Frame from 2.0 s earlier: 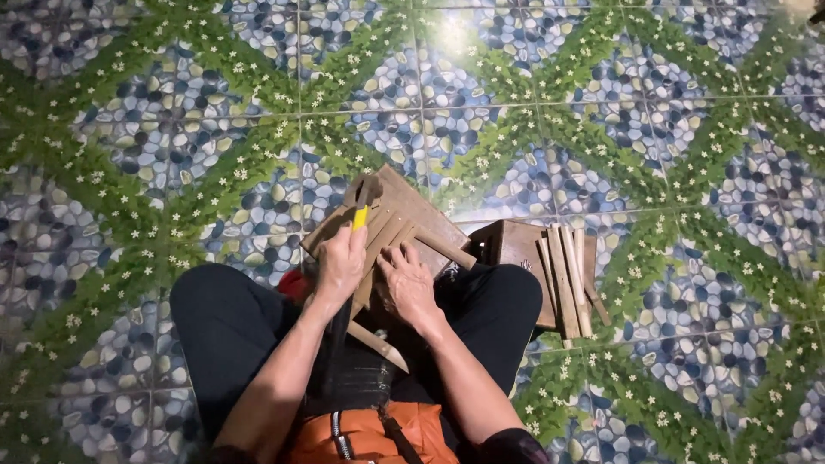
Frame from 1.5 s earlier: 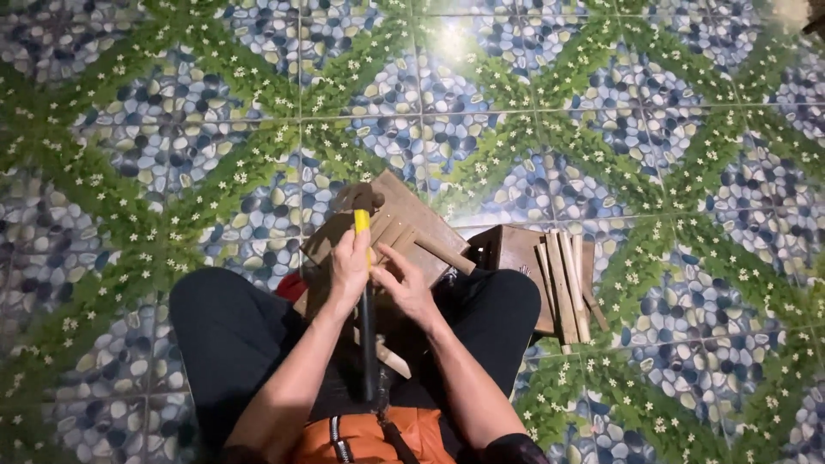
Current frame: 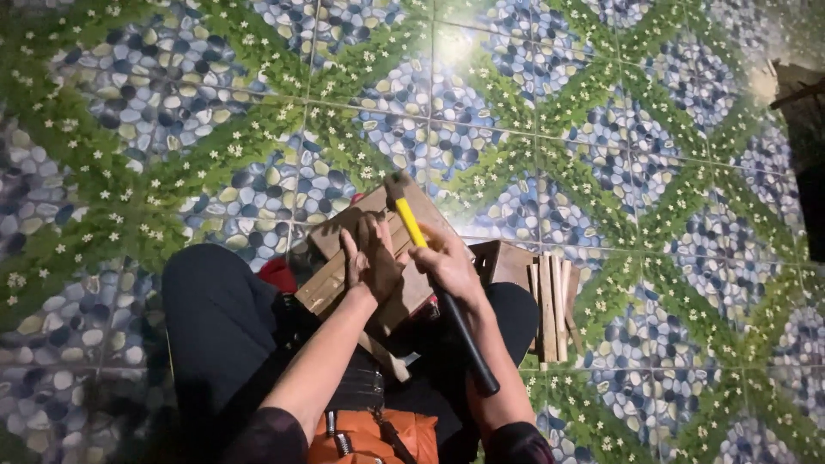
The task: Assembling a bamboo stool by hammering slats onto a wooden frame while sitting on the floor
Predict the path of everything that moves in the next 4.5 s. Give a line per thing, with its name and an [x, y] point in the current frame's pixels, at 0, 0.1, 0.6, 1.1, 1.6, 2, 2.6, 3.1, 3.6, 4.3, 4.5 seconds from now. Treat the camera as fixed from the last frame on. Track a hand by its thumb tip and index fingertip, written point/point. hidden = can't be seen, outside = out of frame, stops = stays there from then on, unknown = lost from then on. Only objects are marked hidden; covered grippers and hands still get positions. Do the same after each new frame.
claw hammer with yellow and black handle: [440, 280] [440, 269] [456, 272] [435, 280] [450, 274] [444, 281] [445, 279] [439, 281] stops
left hand: [407, 254]/[381, 215] [413, 252]/[380, 218] [419, 265]/[384, 220] [408, 263]/[384, 218] [417, 262]/[383, 221] [417, 264]/[385, 223] [418, 264]/[385, 222] [415, 264]/[387, 223] [419, 261]/[387, 221] [416, 263]/[388, 224] [415, 256]/[388, 224]
right hand: [412, 251]/[410, 223] [416, 240]/[415, 206] [430, 247]/[430, 215] [407, 255]/[404, 226] [428, 247]/[429, 218] [418, 251]/[419, 225] [423, 250]/[425, 221] [413, 251]/[414, 227] stops

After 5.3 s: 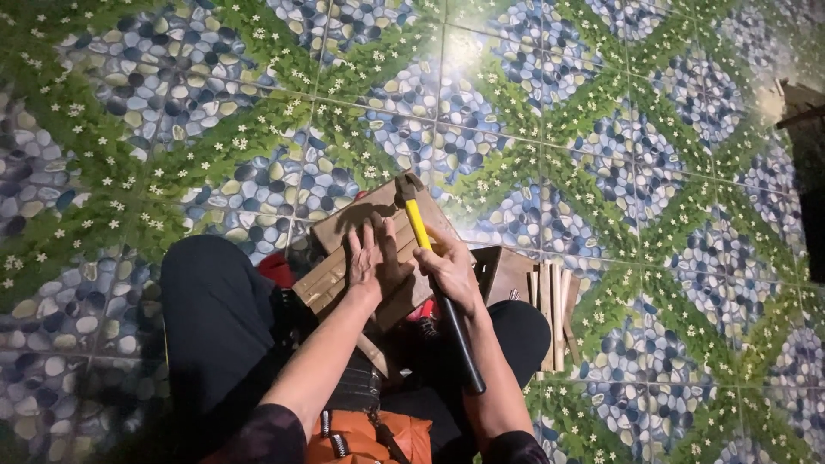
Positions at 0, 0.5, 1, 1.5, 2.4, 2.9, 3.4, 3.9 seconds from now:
right hand: [416, 251]/[418, 223] [412, 251]/[417, 228] [416, 251]/[418, 227] [419, 249]/[419, 218] [403, 247]/[395, 220] [417, 246]/[414, 225] [422, 245]/[419, 215] [423, 244]/[424, 215]

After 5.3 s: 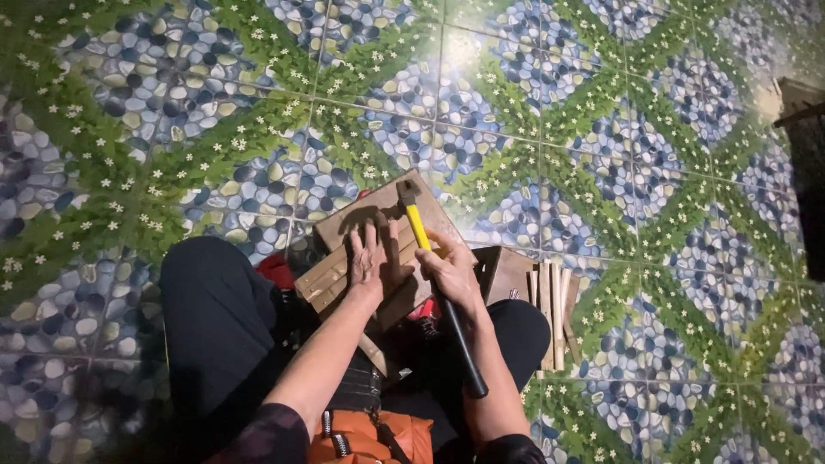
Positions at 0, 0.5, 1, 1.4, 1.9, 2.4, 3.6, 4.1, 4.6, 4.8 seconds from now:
left hand: [417, 265]/[391, 220] [418, 265]/[389, 222] [418, 262]/[390, 221] [420, 265]/[392, 223] [414, 264]/[392, 220] [417, 269]/[390, 223] [419, 264]/[390, 219] [420, 261]/[392, 223] [388, 265]/[388, 241] [379, 268]/[392, 223]

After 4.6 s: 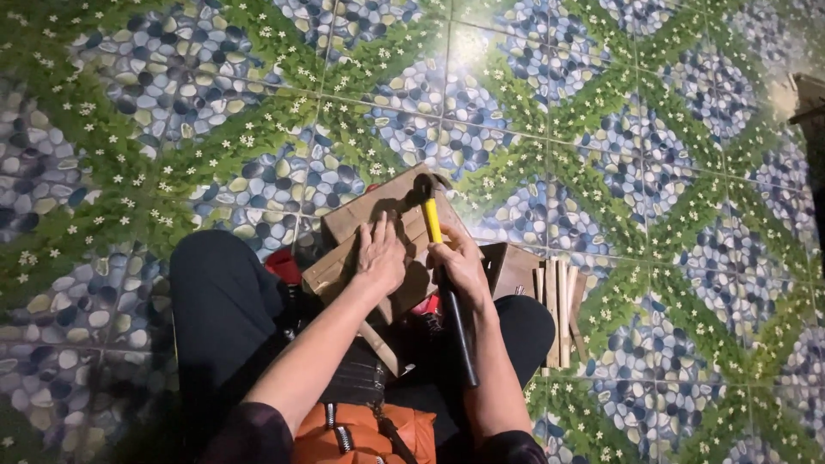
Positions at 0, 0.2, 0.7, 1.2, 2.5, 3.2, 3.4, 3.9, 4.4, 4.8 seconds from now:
claw hammer with yellow and black handle: [446, 276] [452, 274] [453, 274] [462, 265] [485, 314] [488, 328] [491, 330] [477, 353] [480, 369] [471, 373]
bamboo slat panel with crosspieces: [369, 253] [369, 253] [368, 255] [370, 253] [371, 247] [383, 215] [387, 214] [397, 199] [398, 202] [393, 215]
left hand: [393, 262]/[394, 237] [385, 265]/[398, 220] [389, 255]/[393, 235] [416, 256]/[396, 214] [394, 268]/[409, 223] [408, 260]/[432, 234] [432, 282]/[436, 226] [408, 286]/[436, 247] [385, 281]/[407, 251] [366, 297]/[403, 270]
right hand: [431, 247]/[431, 227] [436, 243]/[435, 222] [432, 247]/[429, 217] [432, 241]/[431, 217] [467, 281]/[471, 271] [474, 293]/[486, 274] [475, 293]/[488, 272] [462, 316]/[474, 296] [465, 330]/[478, 309] [458, 334]/[471, 313]

